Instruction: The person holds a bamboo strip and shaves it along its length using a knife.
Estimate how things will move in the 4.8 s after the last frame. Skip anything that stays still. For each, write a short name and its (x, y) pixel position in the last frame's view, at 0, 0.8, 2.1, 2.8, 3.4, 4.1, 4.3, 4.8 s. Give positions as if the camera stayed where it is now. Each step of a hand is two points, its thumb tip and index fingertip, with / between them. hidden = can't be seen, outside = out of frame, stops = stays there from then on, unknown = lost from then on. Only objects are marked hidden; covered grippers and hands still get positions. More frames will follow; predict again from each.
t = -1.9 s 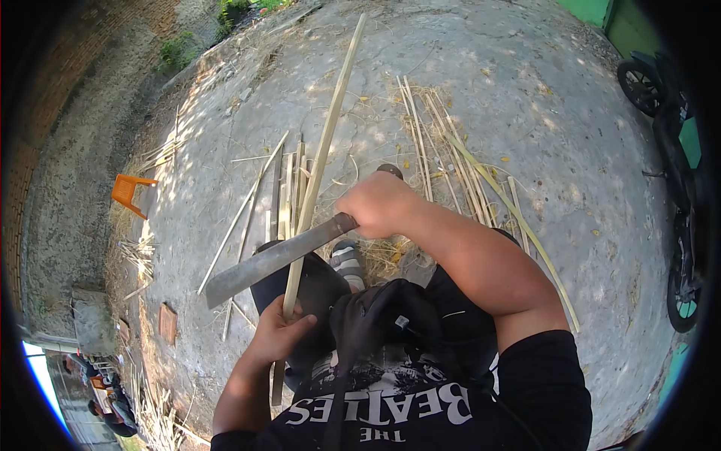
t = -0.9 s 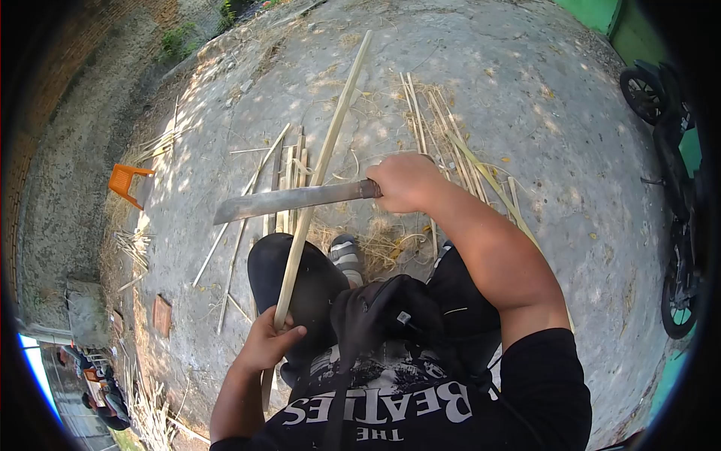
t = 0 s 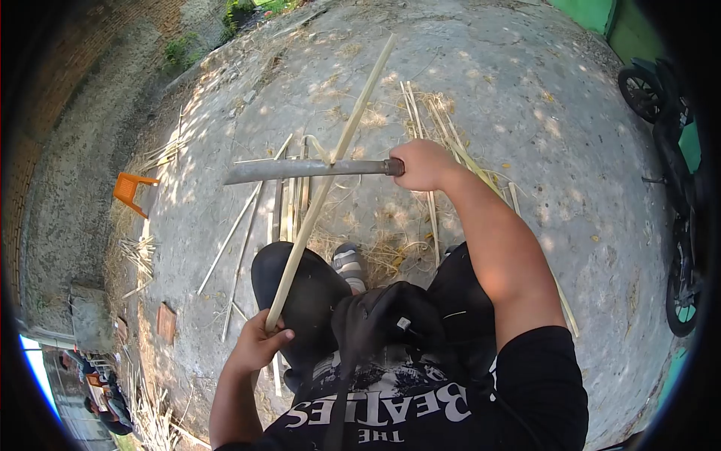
machete knife: (329, 168) (327, 150) (311, 231) (326, 210) (324, 214) (345, 135) (350, 143) (349, 148)
pale wide bamboo strip: (313, 210) (295, 198) (310, 207) (319, 204) (326, 204) (313, 208) (316, 213) (322, 213)
left hand: (298, 336)/(284, 327) (268, 325)/(271, 340) (279, 320)/(283, 335) (267, 336)/(269, 350) (250, 348)/(252, 363) (267, 348)/(246, 330) (294, 310)/(267, 287) (313, 248)/(322, 264)
right hand: (401, 186)/(400, 179) (393, 179)/(394, 173) (378, 215)/(374, 208) (393, 198)/(393, 191) (398, 194)/(395, 188) (415, 162)/(418, 157) (419, 164)/(423, 159) (417, 171)/(417, 166)

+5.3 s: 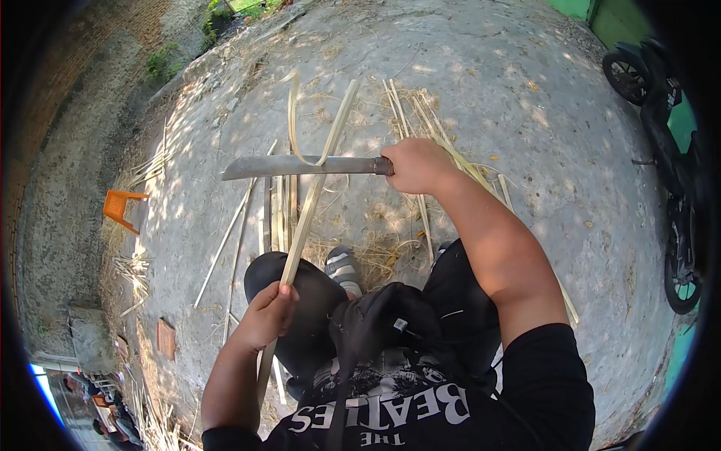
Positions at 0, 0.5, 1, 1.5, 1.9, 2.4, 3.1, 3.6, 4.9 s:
machete knife: (321, 166) (328, 160) (315, 223) (300, 216) (328, 154) (331, 159) (343, 141) (409, 100) (463, 68)
pale wide bamboo strip: (299, 241) (297, 252) (304, 253) (296, 250) (287, 261) (280, 261) (284, 263) (263, 243) (231, 250)
left hand: (286, 283)/(295, 300) (289, 293)/(296, 310) (294, 299)/(300, 314) (288, 305)/(295, 319) (272, 324)/(279, 338) (263, 328)/(270, 340) (260, 332)/(265, 345) (248, 322)/(257, 334) (229, 275)/(219, 272)
right hand: (397, 175)/(395, 172) (401, 174)/(399, 168) (382, 200)/(378, 194) (377, 211)/(374, 204) (398, 175)/(396, 170) (402, 177)/(398, 174) (407, 168)/(404, 164) (423, 148)/(431, 147) (459, 114)/(471, 121)

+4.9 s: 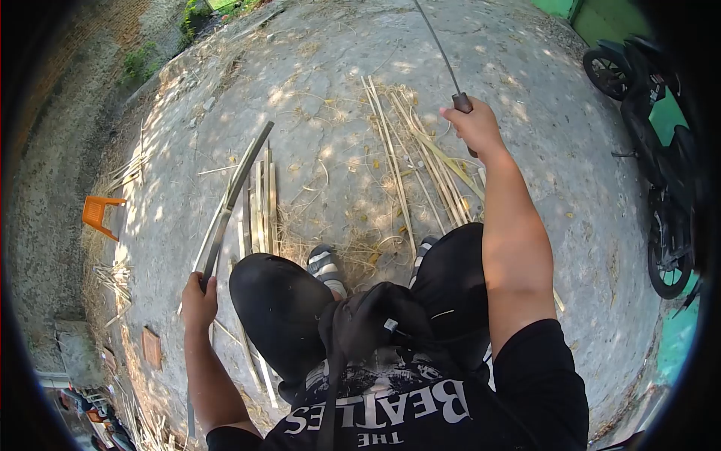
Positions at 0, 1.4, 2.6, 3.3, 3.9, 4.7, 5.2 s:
machete knife: (447, 64) (500, 265) (509, 234) (526, 241) (543, 153) (286, 170) (282, 209)
long yellow-green bamboo strip: (467, 182) (467, 182) (516, 210) (533, 214) (496, 228) (289, 155) (299, 172)
left hand: (212, 280)/(202, 276) (258, 352)/(259, 357) (249, 360)/(249, 365) (209, 303)/(209, 301) (346, 196)/(342, 150) (269, 291)/(262, 300) (303, 263)/(294, 268)
right hand: (443, 110)/(455, 116) (498, 299)/(504, 298) (521, 263)/(524, 259) (540, 283)/(543, 279) (586, 251)/(589, 239) (362, 189)/(376, 173) (354, 215)/(357, 203)

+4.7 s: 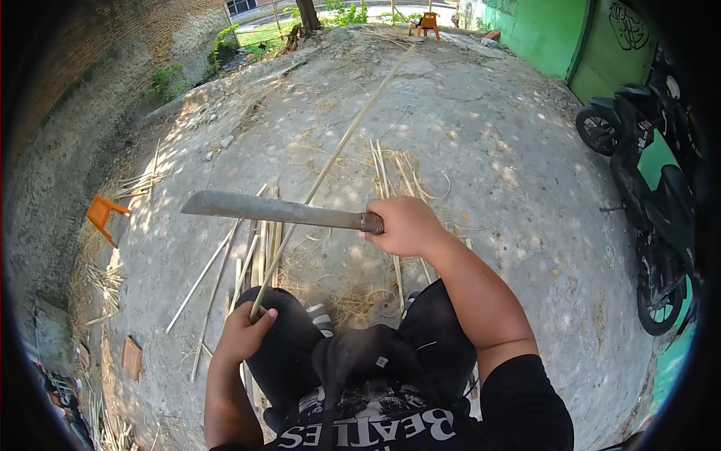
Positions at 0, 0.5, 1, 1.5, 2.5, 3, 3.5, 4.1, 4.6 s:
machete knife: (306, 214) (295, 247) (296, 265) (307, 247) (308, 236) (302, 233) (294, 247) (309, 230) (312, 222)
long yellow-green bamboo strip: (304, 203) (311, 219) (313, 236) (315, 237) (313, 238) (302, 237) (307, 238) (305, 242) (306, 244)
left hand: (275, 313)/(266, 320) (307, 294)/(299, 298) (310, 297)/(300, 300) (312, 299)/(301, 297) (311, 297)/(300, 295) (307, 295)/(295, 294) (309, 295)/(296, 294) (306, 301)/(294, 301) (305, 305)/(293, 307)
right hand: (364, 237)/(377, 226) (355, 259)/(358, 251) (351, 266)/(356, 258) (365, 252)/(367, 249) (368, 247)/(365, 242) (361, 249)/(358, 244) (355, 259)/(353, 254) (366, 245)/(362, 240) (367, 233)/(366, 227)

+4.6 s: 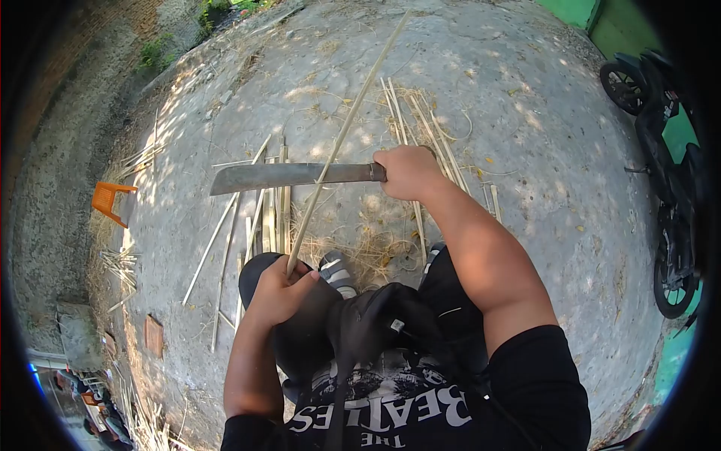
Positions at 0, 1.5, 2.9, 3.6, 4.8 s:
machete knife: (319, 174) (321, 163) (299, 224) (334, 149) (315, 178)
long yellow-green bamboo strip: (313, 201) (308, 203) (287, 204) (284, 210) (271, 217)
left hand: (316, 274)/(302, 278) (285, 286)/(288, 299) (263, 293)/(272, 311) (238, 330)/(248, 340) (218, 358)/(229, 375)
right hand: (386, 183)/(384, 176) (390, 175)/(391, 165) (370, 206)/(371, 198) (403, 174)/(401, 170) (384, 199)/(384, 192)

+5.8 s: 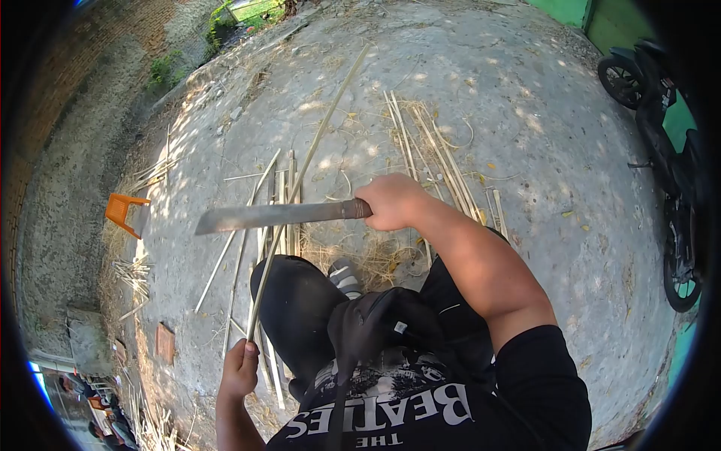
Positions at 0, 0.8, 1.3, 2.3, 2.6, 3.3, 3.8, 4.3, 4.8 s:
machete knife: (302, 212) (304, 212) (296, 248) (294, 249) (323, 167) (334, 150) (332, 150) (313, 233) (340, 145)
long yellow-green bamboo strip: (282, 225) (294, 218) (285, 208) (295, 208) (289, 215) (285, 217) (284, 223) (290, 240) (306, 242)
left hand: (250, 343)/(256, 359) (264, 327)/(268, 343) (265, 308)/(271, 324) (274, 302)/(281, 318) (263, 322)/(268, 338) (251, 330)/(258, 348) (257, 350)/(265, 364) (271, 366)/(281, 379) (268, 356)/(271, 372)
right hand: (373, 216)/(373, 209) (384, 214)/(380, 210) (369, 223)/(365, 217) (367, 235)/(364, 229) (392, 185)/(388, 181) (402, 181)/(400, 175) (399, 182)/(400, 178) (383, 229)/(379, 224) (396, 185)/(398, 180)

